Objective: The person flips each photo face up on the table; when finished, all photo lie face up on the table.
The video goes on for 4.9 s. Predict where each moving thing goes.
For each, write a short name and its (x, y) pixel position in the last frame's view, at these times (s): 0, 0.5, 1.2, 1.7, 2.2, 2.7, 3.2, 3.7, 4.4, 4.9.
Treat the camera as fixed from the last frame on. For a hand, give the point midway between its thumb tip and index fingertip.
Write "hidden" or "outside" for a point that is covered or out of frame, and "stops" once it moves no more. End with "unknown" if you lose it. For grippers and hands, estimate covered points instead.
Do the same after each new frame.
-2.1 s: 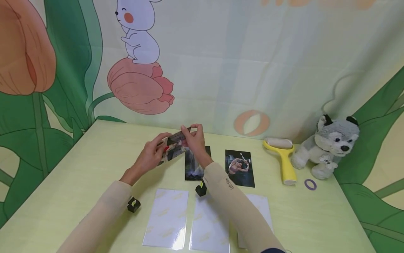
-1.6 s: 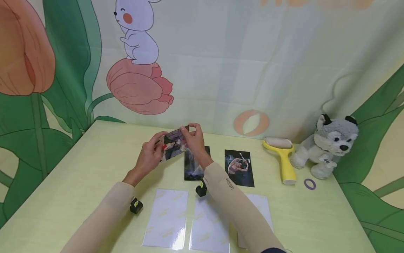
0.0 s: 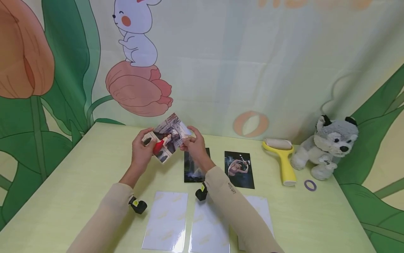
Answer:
photo of woman in red dress: (168, 138) (165, 149) (157, 159) stops
left hand: (159, 133) (154, 147) (148, 162) (149, 164) (150, 164) (151, 157) (178, 163) (206, 184) (232, 212) (242, 235)
right hand: (186, 132) (182, 138) (173, 144) (174, 146) (175, 147) (182, 135) (199, 133) (225, 146) (252, 174) (257, 185)

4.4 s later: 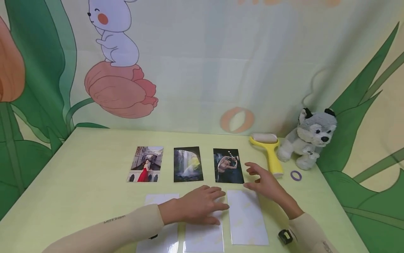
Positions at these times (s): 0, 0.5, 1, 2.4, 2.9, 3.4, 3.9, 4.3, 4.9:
parrot photo: (247, 217) (247, 217) (247, 217) (248, 213) (249, 211) (243, 205) (241, 193) (243, 187) (246, 180)
left hand: (223, 208) (234, 230) unknown
right hand: (241, 170) (246, 180) (245, 187) (245, 184) (247, 185) (247, 178) (248, 169) (252, 162) (259, 156)

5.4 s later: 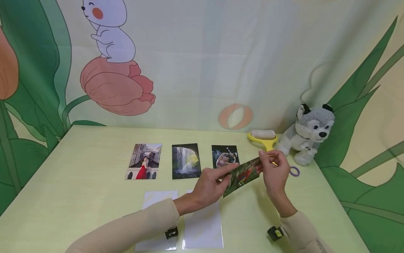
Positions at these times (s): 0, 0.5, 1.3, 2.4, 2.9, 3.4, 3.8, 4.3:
parrot photo: (244, 176) (241, 173) (237, 155) (240, 159) (237, 171) (236, 176) (240, 184) (246, 198)
left hand: (232, 167) (228, 163) (220, 146) (223, 152) (224, 152) (224, 162) (226, 169) (231, 183)
right hand: (258, 150) (258, 150) (253, 153) (253, 154) (250, 155) (249, 158) (251, 161) (254, 173)

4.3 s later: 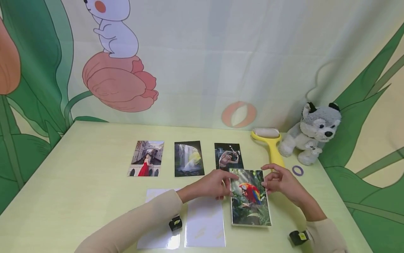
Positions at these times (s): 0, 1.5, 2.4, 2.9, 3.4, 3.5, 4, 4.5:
parrot photo: (249, 197) (254, 213) stops
left hand: (234, 182) (237, 194) (204, 204) (201, 220) (200, 222) (200, 222) (199, 222) (203, 220)
right hand: (257, 172) (257, 185) (224, 178) (213, 184) (213, 185) (212, 185) stops

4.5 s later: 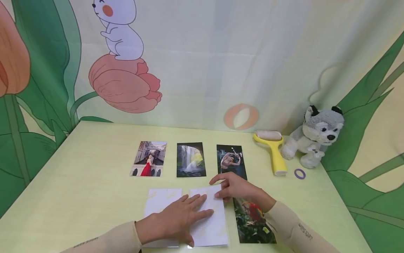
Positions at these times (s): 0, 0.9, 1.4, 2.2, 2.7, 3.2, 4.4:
portrait photo of woman in white: (209, 215) (207, 190) (215, 178) (209, 181) (209, 179) (206, 167) (207, 153)
left hand: (204, 220) (216, 206) (215, 187) (205, 168) (202, 166) (195, 156) (193, 145)
right hand: (212, 184) (217, 164) (224, 157) (225, 154) (227, 154) (224, 156) (229, 148)

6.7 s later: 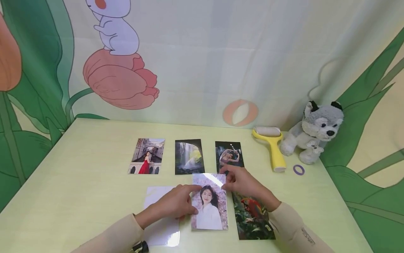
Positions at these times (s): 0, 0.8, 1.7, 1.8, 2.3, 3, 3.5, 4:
portrait photo of woman in white: (209, 201) (208, 210) stops
left hand: (200, 193) (199, 202) (197, 202) (197, 202) (195, 193) (164, 199) (159, 215) (159, 217)
right hand: (219, 176) (218, 184) (222, 176) (223, 173) (219, 166) (191, 171) (175, 181) (172, 180)

